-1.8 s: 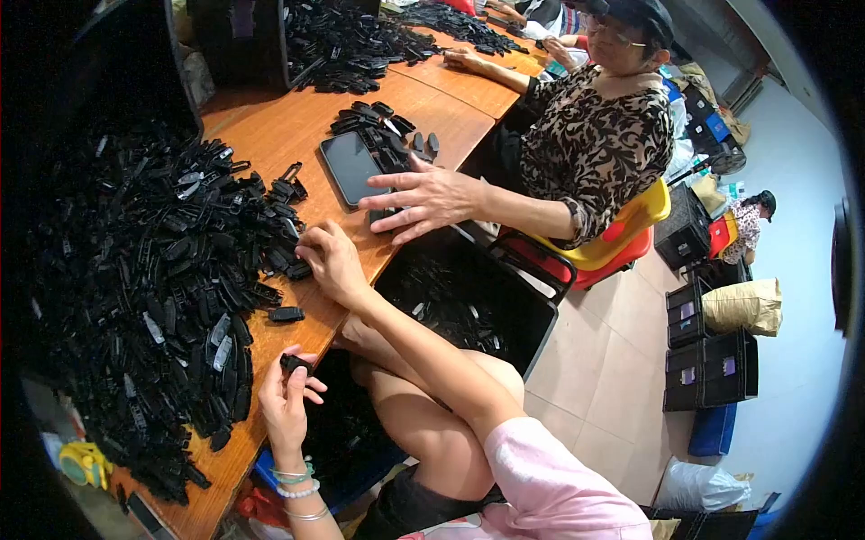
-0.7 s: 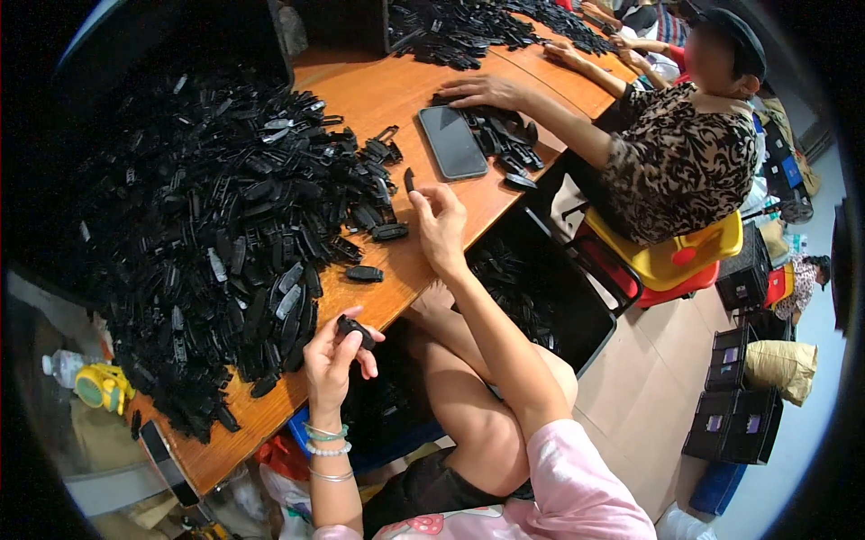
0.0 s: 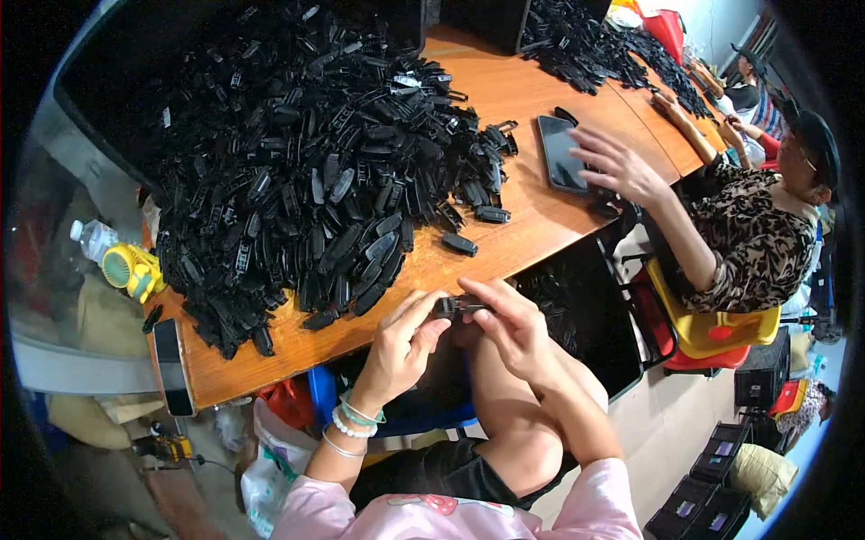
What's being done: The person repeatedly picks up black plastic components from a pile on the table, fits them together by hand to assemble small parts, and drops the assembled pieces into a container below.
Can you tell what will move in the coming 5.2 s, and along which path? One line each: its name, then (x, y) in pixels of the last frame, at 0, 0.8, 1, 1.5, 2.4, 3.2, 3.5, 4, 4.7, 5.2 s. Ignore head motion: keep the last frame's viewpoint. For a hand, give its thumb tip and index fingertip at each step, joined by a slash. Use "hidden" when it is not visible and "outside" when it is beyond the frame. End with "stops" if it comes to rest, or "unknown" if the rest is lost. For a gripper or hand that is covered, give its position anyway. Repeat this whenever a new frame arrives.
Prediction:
black plastic clip cover: (443, 308) (442, 310) (439, 313) (442, 336) hidden hidden hidden hidden hidden hidden
black plastic clip frame: (468, 305) (451, 311) (452, 318) (450, 339) hidden hidden hidden hidden hidden hidden
black plastic clip cover: (459, 244) (459, 244) (459, 244) (459, 244) (462, 244) (495, 269) (482, 271) (474, 268) (452, 330) (433, 340)
black plastic clip frame: hidden hidden hidden hidden hidden hidden hidden (515, 202) (478, 321) (445, 337)
left hand: (443, 320)/(439, 298) (452, 319)/(447, 311) (446, 320)/(445, 300) (433, 344)/(440, 323) (465, 237)/(439, 257) (491, 283)/(480, 281) (480, 284)/(469, 284) (473, 282)/(463, 288) (450, 350)/(440, 310) (434, 346)/(423, 327)
right hand: (474, 317)/(461, 283) (459, 337)/(456, 292) (454, 332)/(455, 292) (442, 354)/(448, 326) (463, 313)/(459, 307) (456, 137)/(454, 127) (475, 141)/(477, 122) (534, 189)/(516, 181) (473, 329)/(466, 306) (453, 354)/(444, 317)

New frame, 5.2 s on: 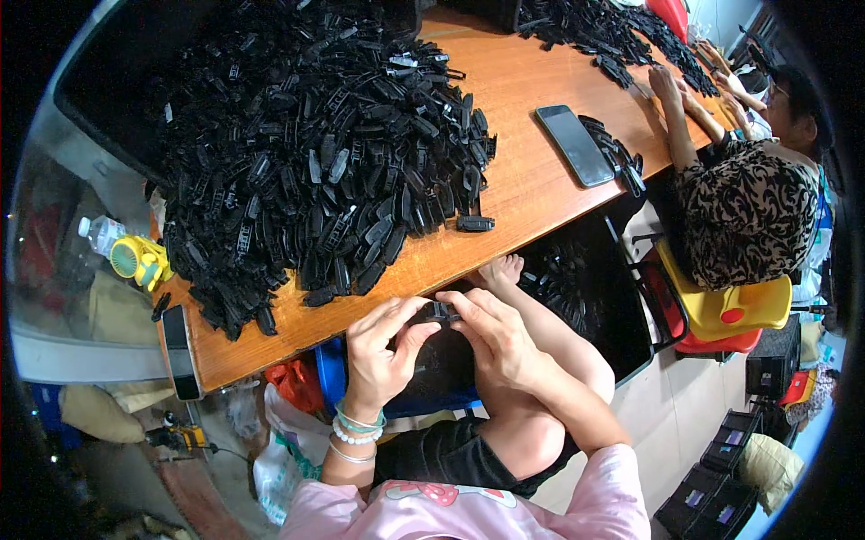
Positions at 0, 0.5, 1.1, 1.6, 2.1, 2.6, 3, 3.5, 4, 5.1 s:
black plastic clip cover: (428, 313) (430, 301) (461, 306) hidden hidden hidden hidden hidden hidden hidden
black plastic clip frame: (445, 312) (437, 303) (466, 310) hidden hidden hidden hidden hidden hidden hidden
black plastic clip cover: (474, 224) (474, 224) (474, 224) (482, 228) (466, 234) (460, 278) (446, 291) (446, 296) (449, 293) hidden
black plastic clip frame: hidden hidden hidden hidden (506, 214) (468, 248) (470, 289) (464, 297) (461, 297) hidden
black plastic clip frame: hidden hidden hidden hidden hidden (468, 204) (468, 204) (468, 204) (468, 204) (479, 218)
left hand: (433, 321)/(421, 301) (442, 305)/(433, 281) (446, 312)/(453, 297) (464, 242)/(474, 219) (458, 248)/(458, 238) (469, 285)/(467, 258) (448, 304)/(441, 276) (444, 312)/(437, 284) (448, 298)/(445, 276) (445, 233)/(437, 237)
right hand: (453, 329)/(443, 291) (449, 322)/(442, 286) (462, 318)/(466, 301) (504, 239)/(502, 233) (512, 221)/(492, 195) (478, 262)/(468, 231) (477, 300)/(463, 262) (474, 313)/(463, 274) (459, 310)/(461, 272) (494, 231)/(483, 215)

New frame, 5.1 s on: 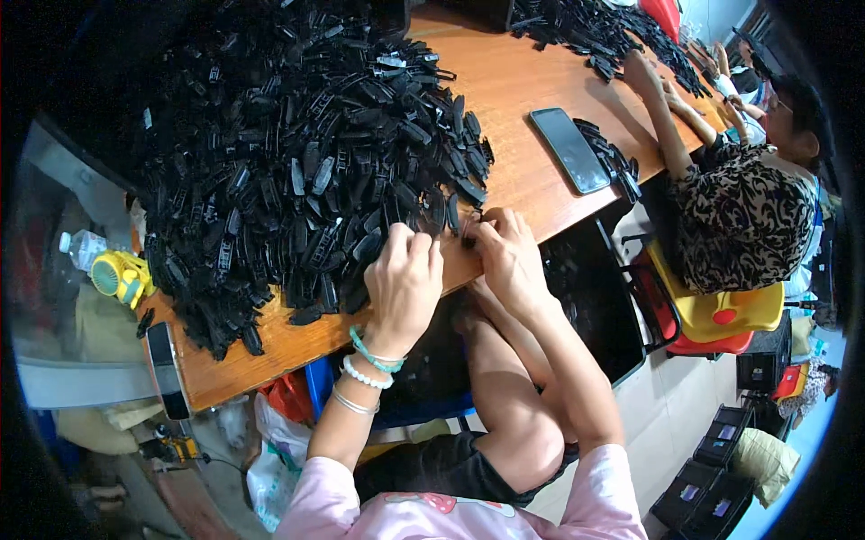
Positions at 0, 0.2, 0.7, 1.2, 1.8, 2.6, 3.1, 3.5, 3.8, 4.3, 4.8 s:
black plastic clip cover: hidden (431, 274) (419, 304) (408, 319) (427, 327) hidden hidden hidden hidden hidden hidden
black plastic clip frame: (470, 229) (483, 237) (448, 296) (428, 316) (441, 330) hidden hidden hidden hidden hidden hidden
black plastic clip cover: hidden hidden hidden hidden hidden (338, 227) (376, 277) (427, 313) (424, 318) (440, 316) hidden
black plastic clip frame: (454, 212) (454, 212) (454, 212) (454, 212) (454, 212) (459, 222) (486, 264) (461, 314) (446, 319) (459, 323) hidden
left hand: (434, 245)/(425, 250) (430, 284)/(426, 276) (421, 319)/(416, 295) (414, 328)/(404, 308) (418, 337)/(419, 310) (367, 248)/(350, 251) (396, 293)/(384, 263) (430, 329)/(417, 303) (427, 328)/(414, 307) (440, 327)/(443, 299) (381, 214)/(361, 219)
right hand: (484, 241)/(473, 224) (482, 250)/(485, 240) (451, 308)/(436, 268) (440, 331)/(423, 295) (432, 338)/(429, 307) (462, 228)/(467, 224) (477, 271)/(476, 248) (461, 328)/(442, 291) (452, 332)/(437, 296) (448, 332)/(449, 307) (451, 299)/(446, 284)

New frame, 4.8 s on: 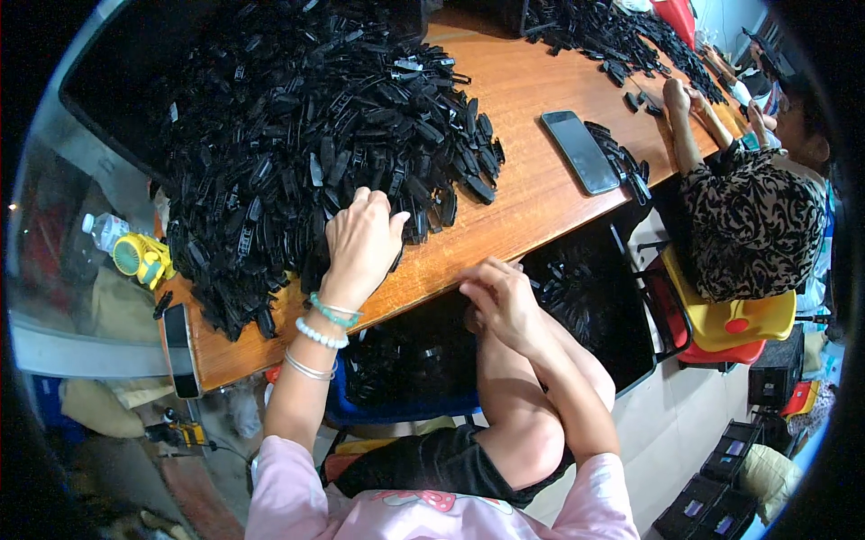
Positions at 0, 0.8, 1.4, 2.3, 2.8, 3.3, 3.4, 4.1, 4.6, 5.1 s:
black plastic clip cover: hidden (375, 251) (420, 294) (449, 274) (452, 294) (419, 313) (419, 315) hidden hidden hidden
black plastic clip frame: hidden (469, 221) (447, 294) (459, 270) (461, 293) (429, 313) (429, 315) hidden hidden hidden
left hand: (399, 209)/(381, 213) (378, 249)/(377, 238) (423, 311)/(416, 293) (451, 297)/(446, 275) (442, 322)/(453, 304) (412, 336)/(423, 308) (407, 336)/(417, 308) (404, 341)/(409, 329) (464, 323)/(465, 303) (433, 188)/(442, 173)
right hand: (463, 291)/(459, 277) (472, 246)/(479, 232) (450, 303)/(435, 270) (466, 285)/(466, 245) (461, 300)/(471, 283) (439, 315)/(433, 300) (439, 317)/(426, 297) (454, 292)/(444, 286) (497, 136)/(476, 124) (502, 174)/(500, 167)

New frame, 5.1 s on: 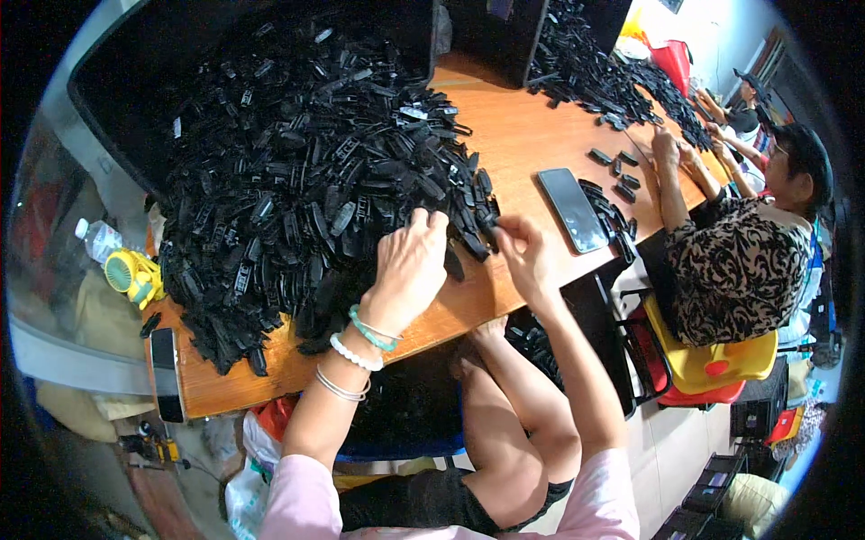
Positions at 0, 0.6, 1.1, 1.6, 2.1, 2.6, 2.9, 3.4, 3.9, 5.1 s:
black plastic clip cover: hidden (452, 300) (438, 330) (442, 340) (435, 357) hidden hidden hidden hidden hidden
black plastic clip frame: (496, 232) (490, 296) (463, 333) (456, 342) (449, 359) hidden hidden hidden hidden hidden
black plastic clip cover: hidden hidden hidden hidden hidden hidden hidden (391, 264) (424, 346) (437, 373)
black plastic clip frame: hidden hidden hidden hidden hidden hidden hidden (456, 254) (473, 328) (448, 375)
left hand: (428, 242)/(438, 227) (457, 306)/(449, 286) (444, 341)/(436, 318) (443, 346)/(438, 329) (428, 362)/(438, 346) (407, 267)/(387, 266) (405, 263)/(386, 262) (396, 264)/(385, 263) (429, 357)/(426, 340) (435, 382)/(435, 357)
right hand: (496, 231)/(494, 223) (491, 300)/(481, 284) (458, 346)/(453, 314) (461, 353)/(454, 320) (444, 371)/(455, 353) (434, 360)/(441, 357) (474, 295)/(468, 286) (456, 257)/(467, 250) (467, 346)/(468, 314) (439, 390)/(444, 359)

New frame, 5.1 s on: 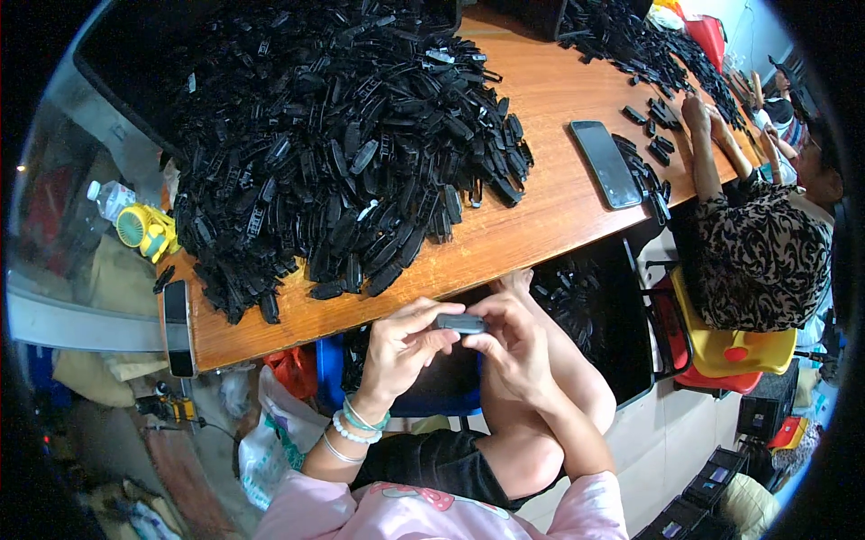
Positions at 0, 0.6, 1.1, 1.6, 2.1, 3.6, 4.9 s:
black plastic clip cover: hidden hidden (399, 274) (434, 308) (437, 315) hidden hidden
black plastic clip frame: (474, 193) (474, 193) (478, 220) (470, 292) (469, 311) hidden hidden
black plastic clip cover: hidden hidden hidden hidden hidden (394, 274) (430, 318)
left hand: (456, 331)/(458, 305) (384, 257)/(372, 248) (402, 294)/(396, 280) (435, 322)/(432, 298) (439, 331)/(435, 304) (391, 286)/(387, 268) (436, 330)/(425, 303)
right hand: (460, 342)/(468, 308) (458, 298)/(455, 291) (488, 235)/(496, 223) (477, 314)/(467, 276) (476, 322)/(464, 295) (447, 303)/(444, 291) (452, 335)/(444, 295)

